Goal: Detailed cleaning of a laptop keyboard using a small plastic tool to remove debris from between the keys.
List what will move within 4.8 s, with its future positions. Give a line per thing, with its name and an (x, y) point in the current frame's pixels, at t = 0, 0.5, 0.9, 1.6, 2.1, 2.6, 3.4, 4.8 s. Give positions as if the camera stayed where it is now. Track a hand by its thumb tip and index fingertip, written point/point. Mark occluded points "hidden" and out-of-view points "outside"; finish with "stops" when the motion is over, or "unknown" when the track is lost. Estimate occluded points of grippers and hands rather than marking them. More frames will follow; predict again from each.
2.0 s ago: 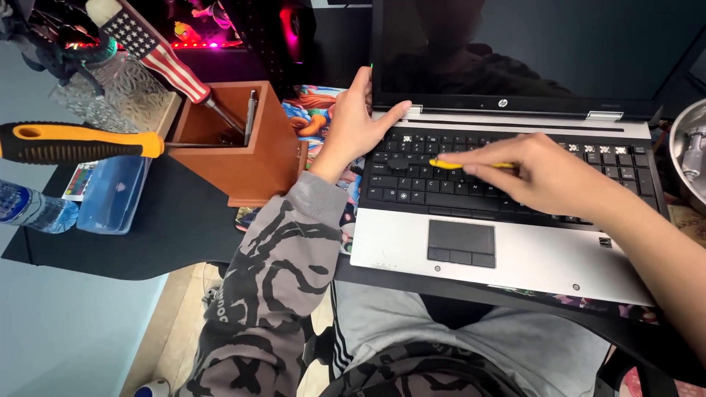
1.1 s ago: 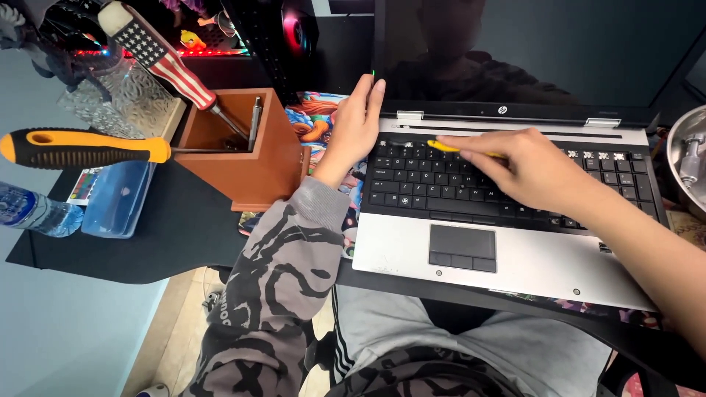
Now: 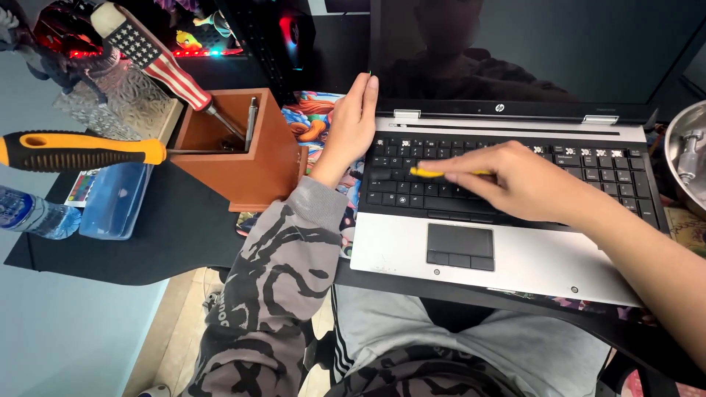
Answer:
yellow and black cleaning brush: (430, 172) (432, 181) (434, 181) (409, 194) (441, 214) (435, 265) (460, 277) (512, 152)
left hand: (375, 82)/(374, 100) (374, 82)/(376, 98) (392, 92)/(375, 102) (395, 97)/(378, 96) (392, 95)/(382, 91) (391, 96)/(383, 91) (394, 95)/(380, 96) (418, 159)/(408, 139)
right hand: (452, 180)/(418, 169) (454, 190)/(421, 180) (458, 188)/(424, 179) (438, 200)/(400, 189) (471, 249)/(436, 219) (460, 303)/(436, 263) (485, 318)/(461, 275) (537, 167)/(512, 146)

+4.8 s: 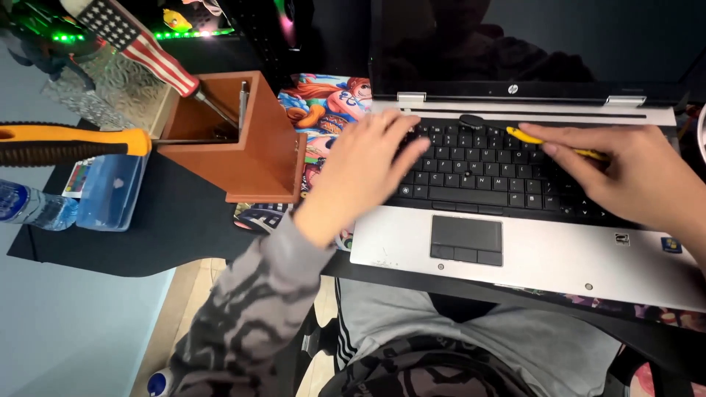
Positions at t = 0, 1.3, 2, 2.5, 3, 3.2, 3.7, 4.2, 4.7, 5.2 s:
yellow and black cleaning brush: (527, 136) (524, 138) (521, 140) (515, 146) (514, 159) (517, 163) (524, 170) (536, 164) (544, 154) (557, 161)
left hand: (424, 144)/(414, 122) (452, 176)/(425, 127) (429, 146)/(421, 125) (419, 129)/(423, 128) stops
right hand: (554, 153)/(528, 130) (553, 156)/(523, 133) (548, 157)/(518, 134) (542, 166)/(511, 144) (542, 173)/(508, 154) (549, 176)/(511, 157) (556, 181)/(516, 164) (572, 178)/(531, 161) (576, 170)/(536, 154) (593, 168)/(555, 153)

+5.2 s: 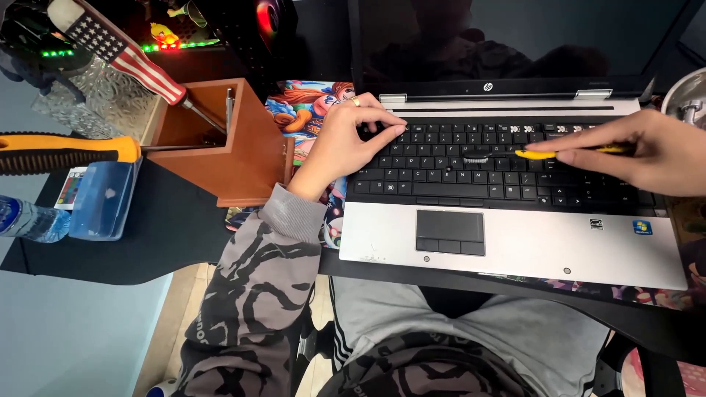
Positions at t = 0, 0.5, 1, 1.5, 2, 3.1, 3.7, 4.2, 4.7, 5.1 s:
yellow and black cleaning brush: (535, 153) (550, 145) (560, 152) (550, 139) (570, 129) (597, 172) (542, 158) (533, 134) (528, 148) (519, 150)
right hand: (568, 158)/(532, 146) (583, 157)/(548, 148) (592, 155)/(557, 146) (585, 143)/(552, 131) (600, 142)/(568, 126) (628, 193)/(605, 161) (575, 187)/(541, 152) (558, 154)/(531, 133) (555, 158)/(527, 142) (543, 160)/(516, 144)

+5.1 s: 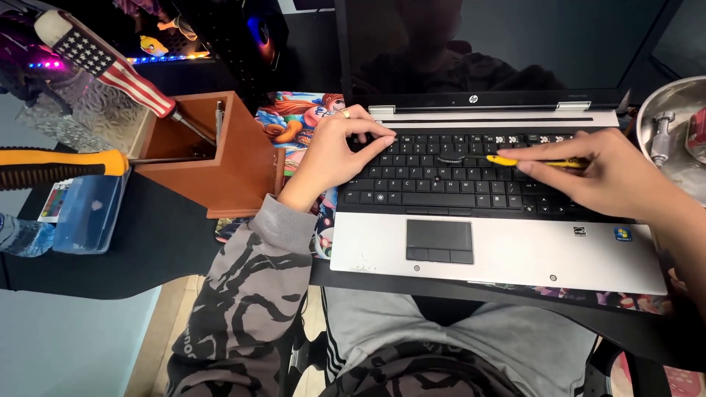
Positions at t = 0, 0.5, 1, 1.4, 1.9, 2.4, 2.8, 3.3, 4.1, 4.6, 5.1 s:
yellow and black cleaning brush: (505, 160) (500, 154) (489, 153) (489, 166) (494, 169) (502, 173) (513, 173) (530, 177) (530, 182) (525, 186) (530, 191)
left hand: (392, 140)/(395, 138) (392, 139)/(395, 138) (392, 139)/(395, 138) (391, 140)/(395, 139) (392, 140)/(395, 139) (392, 140)/(395, 138) (391, 139)/(394, 139) (449, 177)/(454, 168) stops
right hand: (528, 170)/(502, 154) (522, 169)/(495, 156) (511, 160)/(487, 144) (513, 174)/(484, 158) (518, 184)/(487, 168) (528, 184)/(498, 167) (539, 183)/(508, 168) (550, 184)/(526, 169) (550, 185)/(521, 173) (551, 200)/(515, 189) (551, 197)/(519, 189)

